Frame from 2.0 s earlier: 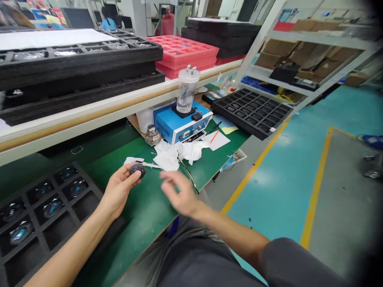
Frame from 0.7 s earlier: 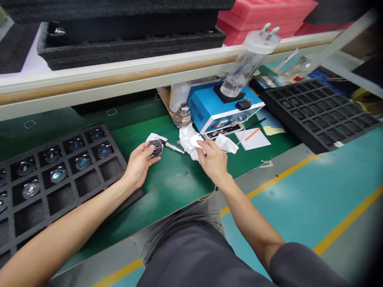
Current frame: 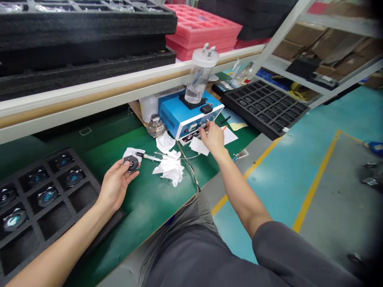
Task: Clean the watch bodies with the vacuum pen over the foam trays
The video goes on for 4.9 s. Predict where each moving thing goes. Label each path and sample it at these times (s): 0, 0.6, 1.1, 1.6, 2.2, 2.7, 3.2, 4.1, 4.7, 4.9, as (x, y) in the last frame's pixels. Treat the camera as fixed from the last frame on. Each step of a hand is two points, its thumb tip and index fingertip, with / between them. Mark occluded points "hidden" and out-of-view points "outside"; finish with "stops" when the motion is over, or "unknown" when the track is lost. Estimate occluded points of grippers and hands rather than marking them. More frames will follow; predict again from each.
round black watch body: (131, 163) (132, 164) (131, 164) (131, 165) (121, 160) (113, 163) (115, 164) stops
syringe with black tip: (149, 157) (149, 157) (149, 157) (149, 157) (149, 157) (150, 160) (156, 160) (156, 175) (142, 159) (141, 155)
large crumpled white tissue: (170, 167) (170, 167) (170, 167) (170, 167) (169, 174) (153, 154) stops
small white tissue: (199, 147) (199, 147) (199, 147) (195, 153) (172, 173) hidden hidden hidden hidden hidden
left hand: (132, 160)/(131, 159) (132, 161)/(133, 161) (132, 161)/(133, 161) (133, 162)/(132, 162) (123, 159)/(122, 156) (117, 163)/(116, 158) (117, 163)/(118, 159) (116, 174)/(115, 160) (120, 166)/(116, 160) (120, 166)/(117, 160)
right hand: (202, 127)/(206, 125) (202, 120)/(199, 130) (202, 121)/(198, 132) (197, 150)/(196, 147) (177, 170)/(170, 168) (162, 163)/(159, 159) (182, 167)/(178, 166) (162, 183)/(161, 173) (147, 153)/(148, 153) (147, 151)/(146, 151)

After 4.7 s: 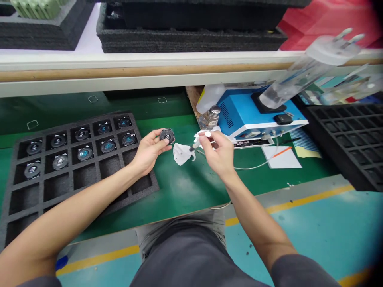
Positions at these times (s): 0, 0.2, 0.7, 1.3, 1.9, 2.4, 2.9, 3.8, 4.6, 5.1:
round black watch body: (168, 136) (167, 136) (170, 141) (176, 146) (182, 151) stops
syringe with black tip: (200, 141) (203, 136) (197, 148) (222, 104) (222, 124) (217, 127) stops
left hand: (172, 139)/(168, 132) (171, 140)/(168, 133) (174, 144)/(170, 138) (181, 152)/(179, 143) (187, 158)/(185, 147) stops
right hand: (203, 137)/(200, 137) (206, 135)/(201, 134) (205, 142)/(199, 143) (263, 84)/(227, 95) (275, 110)/(234, 140) (263, 114)/(232, 141) (267, 110)/(233, 139) (266, 109)/(233, 138) (268, 106)/(233, 138) (257, 107)/(234, 137)

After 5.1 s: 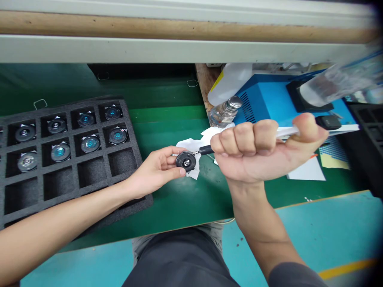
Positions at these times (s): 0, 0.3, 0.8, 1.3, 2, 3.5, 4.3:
round black watch body: (186, 162) (186, 161) (167, 142) (163, 142) (169, 141) (199, 145) (201, 148)
syringe with black tip: (250, 140) (251, 139) (238, 161) (197, 158) (198, 166) stops
vacuum pen with clear tube: (211, 165) (211, 165) (211, 165) (211, 165) (220, 160) (234, 144) (225, 143)
left hand: (192, 173)/(191, 155) (192, 173)/(190, 155) (178, 151)/(168, 135) (173, 151)/(164, 134) (181, 153)/(172, 136) (207, 158)/(203, 140) (208, 160)/(205, 141)
right hand: (339, 110)/(264, 150) (376, 110)/(268, 149) (250, 165)/(233, 154) (197, 164)/(190, 157) (225, 165)/(221, 160) (223, 151)/(220, 154) (218, 151)/(217, 154)

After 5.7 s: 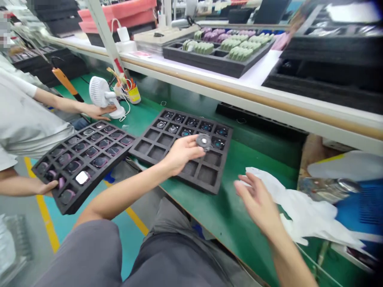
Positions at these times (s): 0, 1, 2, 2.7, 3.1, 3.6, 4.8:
round black watch body: (203, 142) (156, 120) (272, 132) (335, 179) (328, 181) (328, 183) (325, 183)
vacuum pen with clear tube: (308, 257) (308, 257) outside outside outside outside outside
black foam tray of round watches: (183, 147) (189, 149) (216, 160) stops
left hand: (206, 153)/(207, 138) (156, 126)/(158, 121) (269, 149)/(273, 132) (345, 195)/(332, 178) (337, 194)/(329, 180) (334, 193)/(330, 182) (329, 194)/(328, 183)
right hand: (239, 186)/(242, 178) (234, 176)/(227, 178) outside outside outside (364, 198)/(361, 189) (363, 197)/(356, 189)

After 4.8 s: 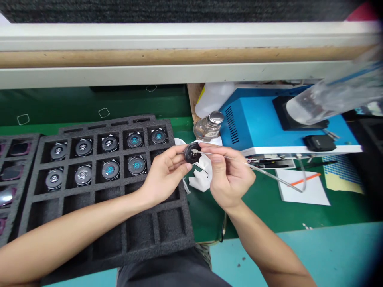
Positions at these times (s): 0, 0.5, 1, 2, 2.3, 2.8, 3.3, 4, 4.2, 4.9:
vacuum pen with clear tube: (209, 154) (211, 154) (215, 152) (224, 151) (224, 151) (220, 153) (219, 154) (217, 154) (219, 154) (220, 153)
left hand: (197, 166)/(195, 149) (200, 167)/(198, 147) (200, 165)/(195, 145) (201, 159)/(193, 139) (201, 159)/(194, 140) (200, 162)/(195, 144) (200, 162)/(195, 145) (201, 163)/(196, 149) stops

